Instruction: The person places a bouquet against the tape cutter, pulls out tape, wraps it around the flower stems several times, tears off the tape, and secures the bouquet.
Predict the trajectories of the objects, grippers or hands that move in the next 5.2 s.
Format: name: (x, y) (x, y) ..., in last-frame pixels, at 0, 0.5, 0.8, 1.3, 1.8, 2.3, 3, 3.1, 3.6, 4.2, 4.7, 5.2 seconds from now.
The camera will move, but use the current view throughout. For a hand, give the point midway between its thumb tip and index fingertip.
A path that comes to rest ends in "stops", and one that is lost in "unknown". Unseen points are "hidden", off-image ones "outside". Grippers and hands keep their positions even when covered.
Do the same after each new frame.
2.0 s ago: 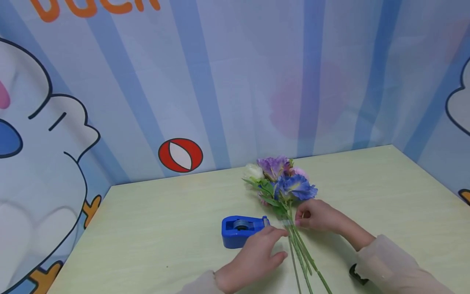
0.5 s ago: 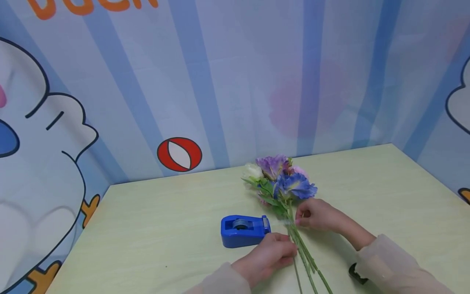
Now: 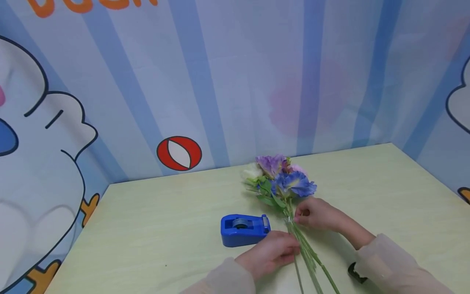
bouquet of artificial flowers: (285, 194) (284, 193) (284, 194) (291, 194) (293, 194) stops
left hand: (295, 235) (298, 232) (299, 231) (299, 228) (293, 225) (293, 226) (295, 222) stops
right hand: (291, 216) (291, 216) (290, 216) (294, 214) (295, 213) (294, 214) (293, 212) (293, 212) (292, 212) (288, 207) (285, 205) (283, 207)

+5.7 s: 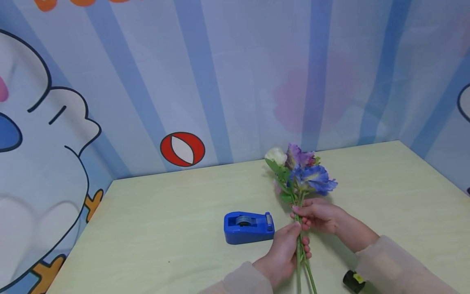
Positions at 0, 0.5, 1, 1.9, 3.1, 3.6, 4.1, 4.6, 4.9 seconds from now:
bouquet of artificial flowers: (299, 190) (294, 190) (295, 190) (293, 189) (292, 188) (293, 188) (294, 187) (290, 185) (285, 188)

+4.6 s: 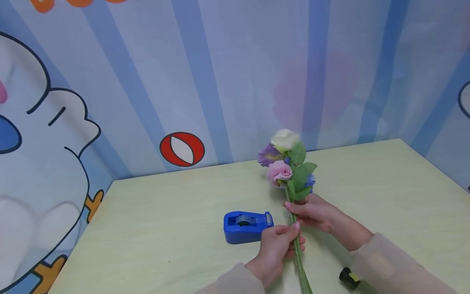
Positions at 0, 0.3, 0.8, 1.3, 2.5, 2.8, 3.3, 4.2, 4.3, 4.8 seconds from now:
bouquet of artificial flowers: (290, 185) (284, 187) (283, 190) (283, 190) (282, 190) (281, 190) stops

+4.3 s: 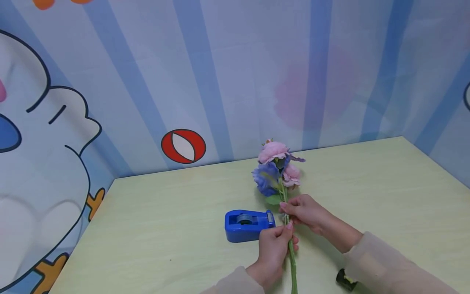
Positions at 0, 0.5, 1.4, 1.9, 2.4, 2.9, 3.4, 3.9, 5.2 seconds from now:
right hand: (276, 204) (275, 204) (274, 204) (277, 204) (275, 209) (274, 209) (272, 210) (273, 206) (273, 213)

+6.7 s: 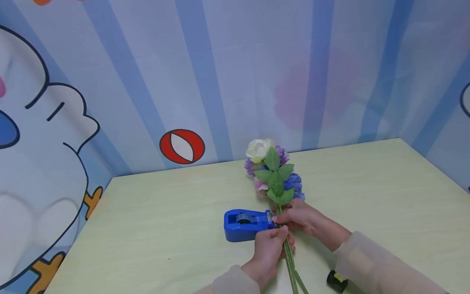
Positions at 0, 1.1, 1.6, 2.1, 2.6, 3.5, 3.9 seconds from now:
bouquet of artificial flowers: (276, 188) (276, 190) (277, 190) (277, 188) (277, 187) (279, 179) (281, 175)
left hand: (286, 224) (287, 224) (286, 223) (288, 222) (288, 220) (290, 211) (292, 209)
right hand: (269, 210) (270, 212) (270, 212) (272, 212) (269, 206) (279, 186) (278, 186)

